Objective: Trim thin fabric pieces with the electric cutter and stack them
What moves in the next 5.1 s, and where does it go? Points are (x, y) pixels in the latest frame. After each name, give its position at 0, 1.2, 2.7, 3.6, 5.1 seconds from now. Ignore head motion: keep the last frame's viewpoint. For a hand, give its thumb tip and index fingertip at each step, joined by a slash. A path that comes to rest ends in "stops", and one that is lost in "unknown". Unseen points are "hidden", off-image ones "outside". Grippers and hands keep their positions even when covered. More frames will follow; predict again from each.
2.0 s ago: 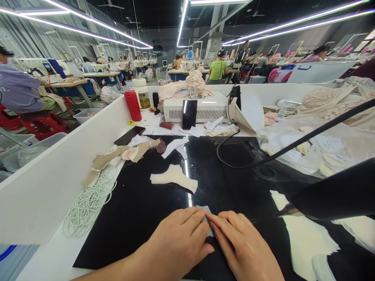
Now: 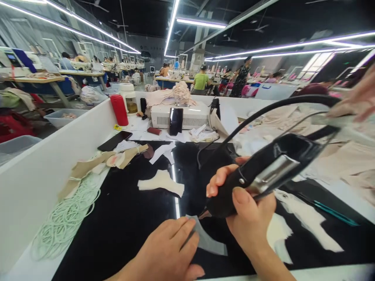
black electric cutter: (261, 173) (256, 174) (245, 175) (342, 224) (299, 208)
right hand: (230, 185)/(237, 165) (222, 181)/(232, 169) (215, 180)/(224, 167) (302, 227)/(297, 198) (267, 230)/(265, 206)

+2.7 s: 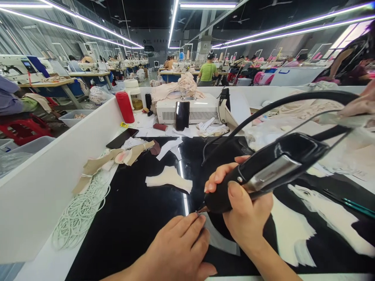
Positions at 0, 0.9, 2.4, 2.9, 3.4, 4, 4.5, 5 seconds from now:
black electric cutter: (265, 172) outside (337, 212) (298, 207) (263, 202) (248, 201) (234, 205) (221, 207)
thin translucent fabric piece: (212, 234) (210, 233) hidden hidden (182, 233) (181, 238) stops
right hand: (228, 178)/(238, 163) (344, 236)/(335, 199) (299, 240)/(291, 208) unknown

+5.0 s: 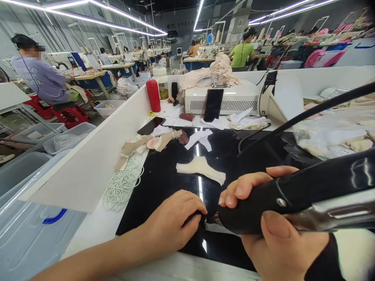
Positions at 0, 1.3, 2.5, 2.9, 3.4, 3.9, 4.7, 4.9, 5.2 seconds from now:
black electric cutter: (299, 199) hidden (334, 212) (333, 217) (325, 238) (350, 229) outside outside outside
thin translucent fabric piece: (213, 226) (235, 229) (234, 230) (234, 232) (232, 228) (233, 224) (223, 215) stops
left hand: (197, 216)/(208, 216) (209, 229)/(223, 230) (228, 273)/(241, 216) (228, 274)/(241, 216) (227, 272)/(239, 222) (217, 244)/(216, 229) (232, 258)/(233, 211) (231, 264)/(235, 212) (230, 265)/(235, 211)

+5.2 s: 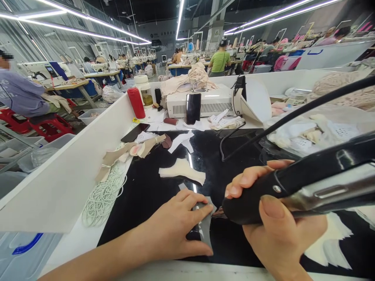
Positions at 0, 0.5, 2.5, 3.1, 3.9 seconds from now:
black electric cutter: (302, 186) (301, 204) (301, 195) (290, 207) (289, 209)
thin translucent fabric piece: (206, 215) (205, 216) (211, 220) (214, 221) (216, 217)
left hand: (213, 264)/(216, 209) (211, 261)/(219, 212) (205, 228)/(214, 225) (207, 235)/(216, 225) (208, 255)/(217, 228)
right hand: (254, 190)/(268, 166) (265, 207)/(274, 179) (277, 183)/(291, 161) (260, 211)/(273, 178) (262, 213)/(274, 181)

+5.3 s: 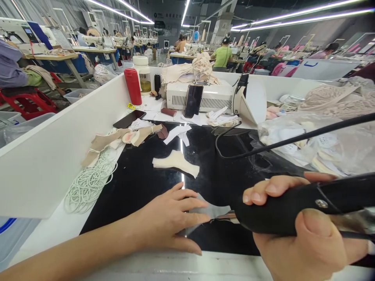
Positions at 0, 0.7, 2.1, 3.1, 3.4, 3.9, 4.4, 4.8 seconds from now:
black electric cutter: (311, 207) (323, 207) (321, 186) stops
thin translucent fabric piece: (206, 212) (206, 211) (197, 211) (177, 159) (177, 161) (177, 161) (172, 159) (172, 159)
left hand: (202, 256)/(212, 223) (201, 252)/(213, 223) (189, 205)/(190, 206) (173, 154)/(173, 155) (173, 159)/(171, 160) (173, 156)/(174, 157) (215, 202)/(216, 208) (255, 242)/(259, 241)
right hand: (296, 201)/(307, 177) (302, 191)/(327, 175) (220, 209)/(212, 197) (184, 157)/(182, 160) (182, 161)/(183, 163) unknown

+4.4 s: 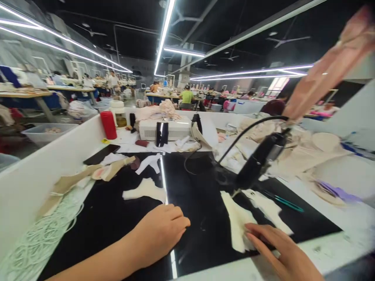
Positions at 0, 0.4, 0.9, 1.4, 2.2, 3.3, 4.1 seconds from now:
thin translucent fabric piece: (239, 219) (239, 219) (239, 219) (239, 219) (242, 218) (243, 221) (246, 196)
left hand: (183, 226)/(186, 232) (223, 260)/(226, 258) (229, 258)/(224, 261) (229, 258)/(233, 249) (239, 272)/(236, 238) (240, 269)/(237, 245) (237, 267)/(237, 247)

